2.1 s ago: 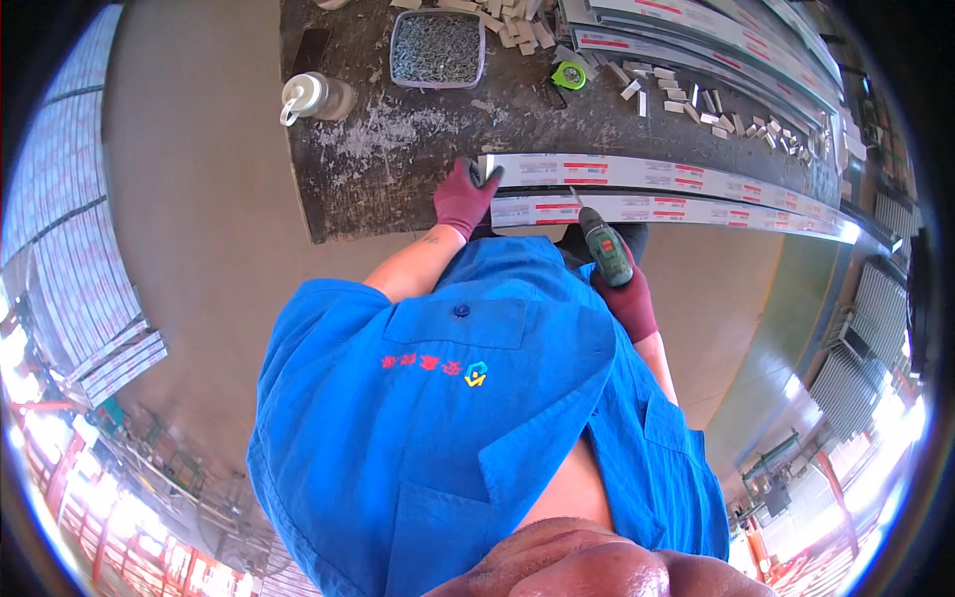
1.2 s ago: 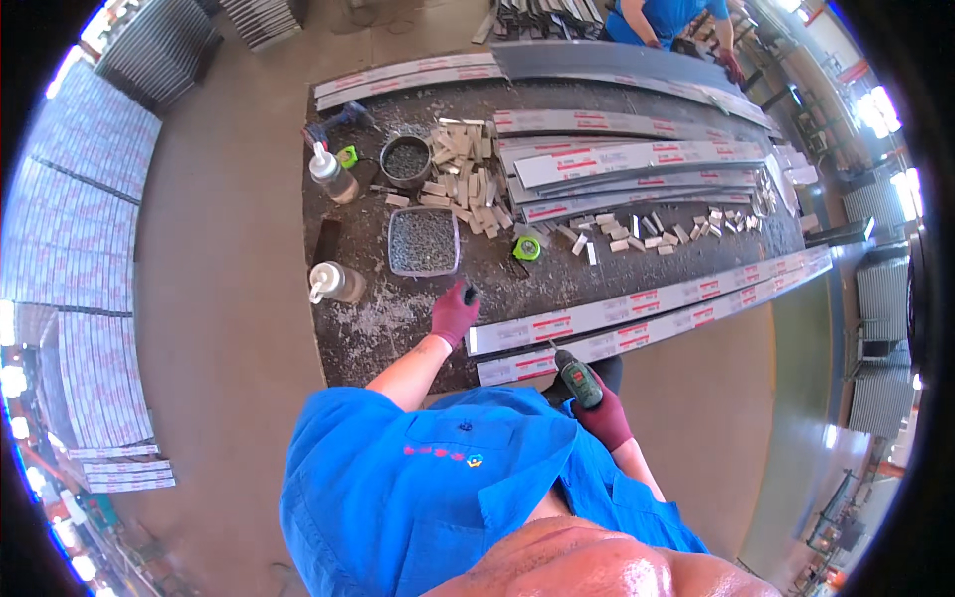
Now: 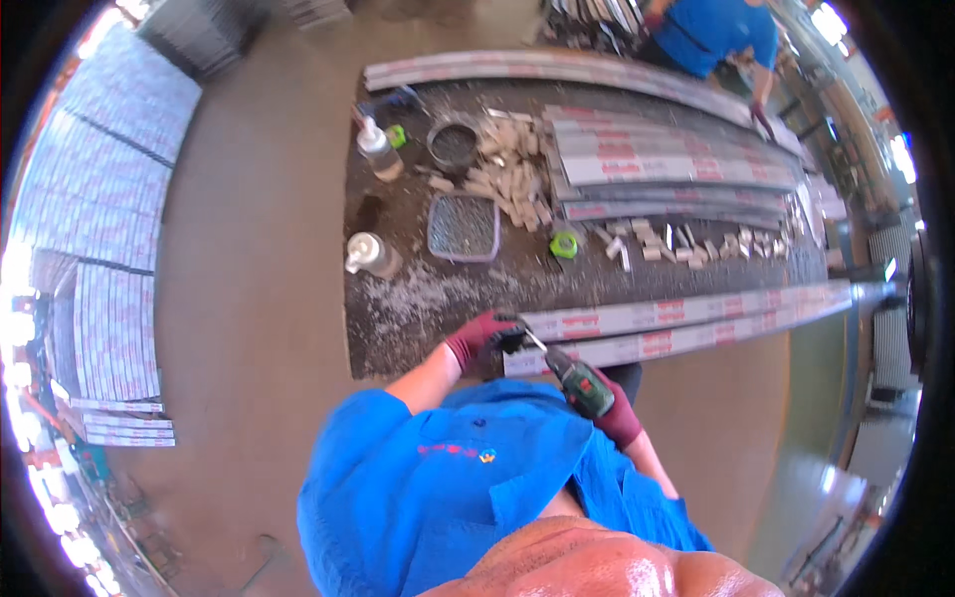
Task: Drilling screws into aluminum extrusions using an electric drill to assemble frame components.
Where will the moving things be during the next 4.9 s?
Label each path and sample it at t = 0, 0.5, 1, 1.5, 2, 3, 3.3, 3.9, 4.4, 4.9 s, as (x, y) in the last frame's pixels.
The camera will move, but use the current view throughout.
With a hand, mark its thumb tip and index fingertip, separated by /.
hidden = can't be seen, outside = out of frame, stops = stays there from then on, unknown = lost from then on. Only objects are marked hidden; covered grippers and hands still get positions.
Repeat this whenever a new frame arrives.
green cordless drill: (579, 382) (584, 372) (559, 355) (544, 348) (539, 346) (532, 340) (526, 336) (521, 336) stops
small steel screw: (524, 327) (529, 323) (516, 322) (506, 322) (503, 322) (500, 321) (495, 317) hidden hidden hidden
left hand: (518, 322)/(526, 329) (512, 354)/(501, 349) (515, 340)/(497, 344) (509, 340)/(496, 344) (509, 340)/(498, 346) (507, 339)/(499, 345) (506, 342)/(500, 346) (510, 349)/(501, 350) stops
right hand: (573, 407)/(577, 363) (575, 392)/(580, 356) (561, 376)/(563, 338) (550, 367)/(548, 333) (545, 363)/(542, 331) (540, 356)/(535, 326) (534, 349)/(528, 322) (530, 345)/(523, 322) stops

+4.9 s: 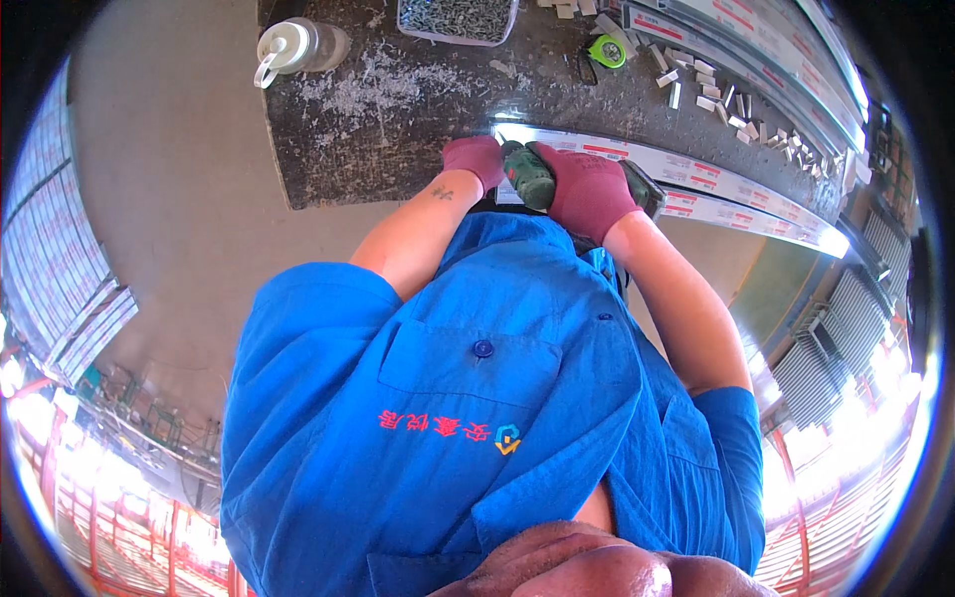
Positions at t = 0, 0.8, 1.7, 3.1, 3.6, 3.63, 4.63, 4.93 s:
green cordless drill: (528, 175) (527, 173) (527, 174) (551, 192) (592, 191) stops
left hand: (499, 165)/(488, 157) (499, 166)/(487, 159) (499, 163)/(488, 157) (503, 156)/(484, 155) (497, 181)/(466, 170) (500, 178)/(469, 167) (500, 161)/(486, 160) (501, 162)/(484, 160)
right hand: (543, 185)/(537, 156) (546, 183)/(540, 154) (543, 179)/(539, 152) (560, 212)/(558, 164) (602, 211)/(601, 171) stops

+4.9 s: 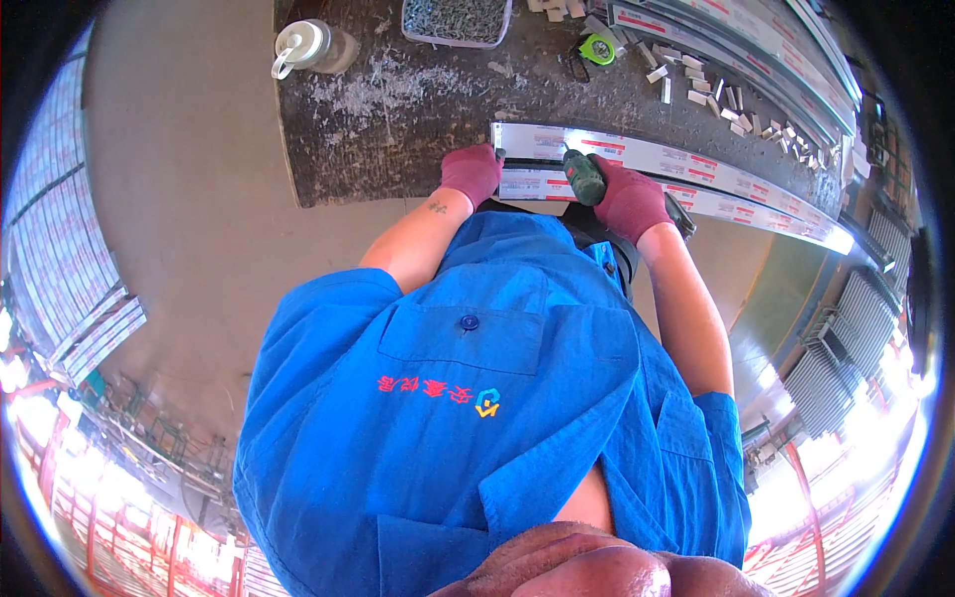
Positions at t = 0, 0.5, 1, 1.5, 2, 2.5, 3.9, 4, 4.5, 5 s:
green cordless drill: (583, 178) (579, 181) (575, 180) (570, 182) (576, 189) (572, 202) (575, 204) (569, 200) (549, 187) (541, 189)
small steel screw: hidden hidden hidden hidden hidden (514, 128) (521, 149) (516, 150) (504, 151) (499, 150)
left hand: (503, 161)/(487, 161) (478, 51)/(450, 31) (464, 28)/(448, 17) (455, 12)/(439, 17) (496, 100)/(500, 99) (504, 120)/(508, 130) (501, 178)/(483, 176) (499, 180)/(476, 171) (502, 158)/(482, 155) (502, 157)/(485, 155)
right hand: (598, 195)/(591, 160) (596, 197)/(592, 173) (591, 198)/(588, 175) (588, 205)/(586, 176) (576, 215)/(589, 168) (573, 227)/(582, 178) (575, 229)/(577, 188) (572, 227)/(571, 185) (557, 211)/(552, 169) (549, 209)/(546, 169)

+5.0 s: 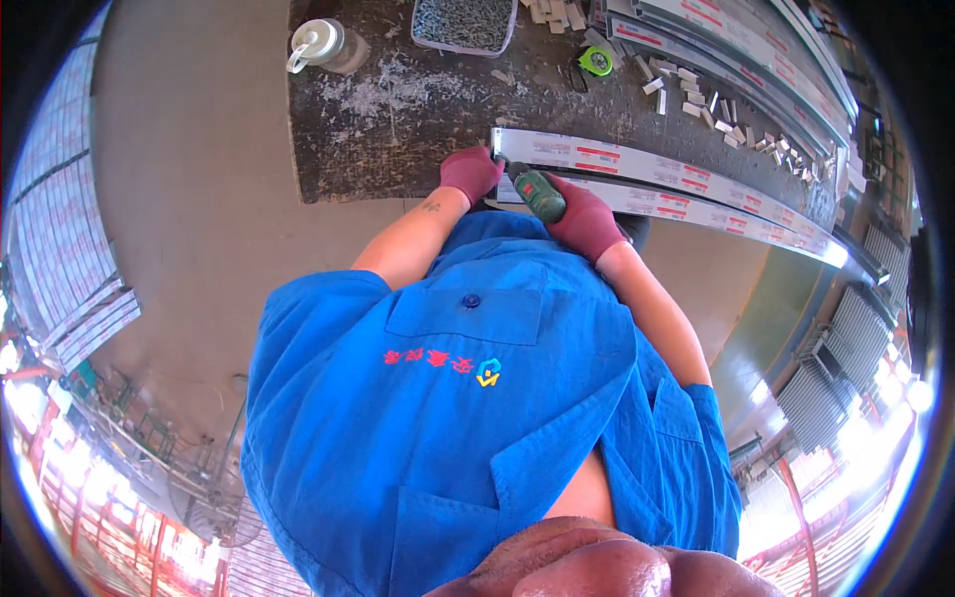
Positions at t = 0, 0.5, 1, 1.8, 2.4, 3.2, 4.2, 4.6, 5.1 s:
green cordless drill: (537, 193) (522, 192) (515, 195) (514, 195) (513, 193) (512, 188) (611, 274) (596, 275) (603, 279)
left hand: (501, 162)/(484, 161) (498, 173)/(485, 169) (498, 176)/(485, 173) (503, 177)/(490, 177) (504, 173)/(486, 177) (499, 178)/(487, 177) (485, 187)/(468, 174) (461, 110)/(451, 104) (543, 26)/(531, 9)
right hand: (544, 211)/(543, 174) (538, 206)/(530, 174) (536, 206)/(530, 176) (532, 201)/(530, 174) (533, 192)/(532, 178) (535, 183)/(530, 173) (594, 287)/(619, 260) (582, 291)/(609, 269) (588, 292)/(617, 275)

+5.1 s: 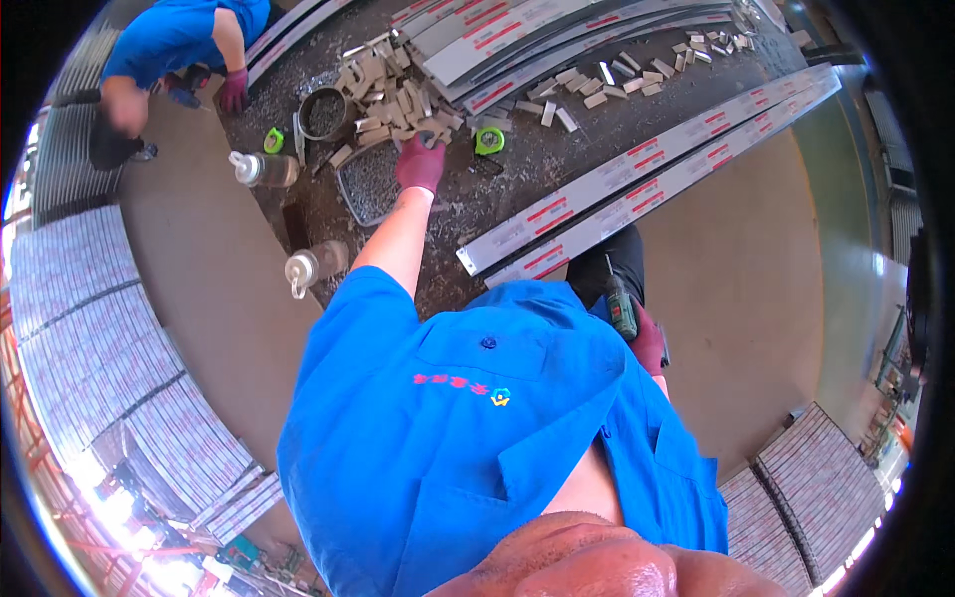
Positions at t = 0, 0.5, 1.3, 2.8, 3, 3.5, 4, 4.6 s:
small silver metal block: hidden hidden (403, 131) (496, 285) stops
left hand: (442, 143)/(426, 134) (430, 123)/(419, 115) (412, 141)/(389, 134) (504, 289)/(491, 287) (504, 283)/(493, 282) (505, 281)/(493, 282) (489, 283)/(476, 288) (407, 183)/(383, 169)

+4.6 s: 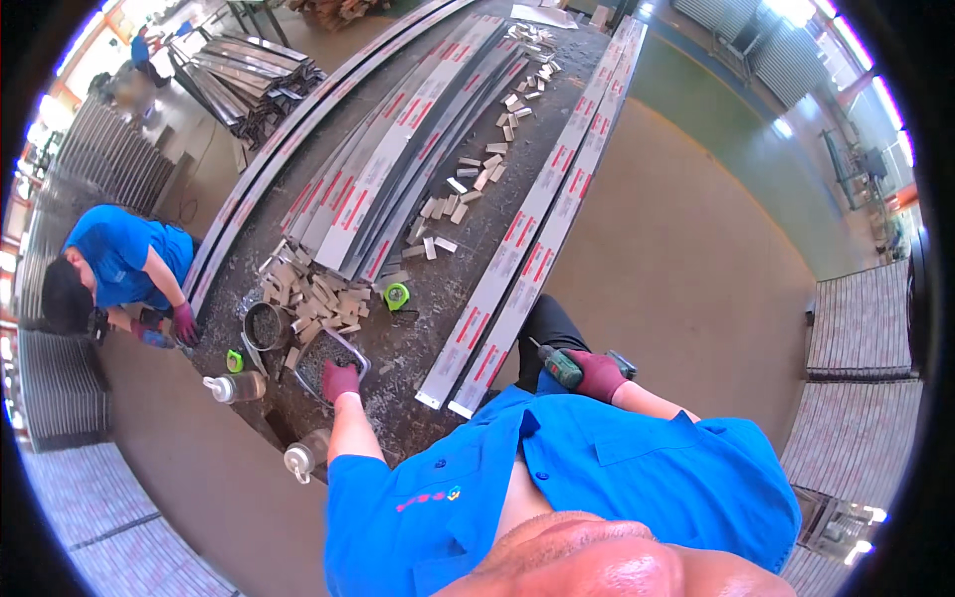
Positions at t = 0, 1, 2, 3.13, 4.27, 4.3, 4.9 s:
green cordless drill: (560, 366) (562, 367) (563, 362) (510, 403) (476, 365) (476, 365) (473, 375)
left hand: (353, 364)/(330, 361) (332, 367)/(325, 374) (320, 379)/(325, 379) (428, 406)/(436, 396) (475, 410)/(466, 424) (473, 409)/(465, 423) (471, 400)/(465, 406)
right hand: (568, 383)/(562, 356) (567, 385)/(560, 354) (571, 385)/(566, 350) (521, 415)/(494, 392) (497, 358)/(462, 361) (495, 360)/(461, 362) (491, 371)/(459, 371)

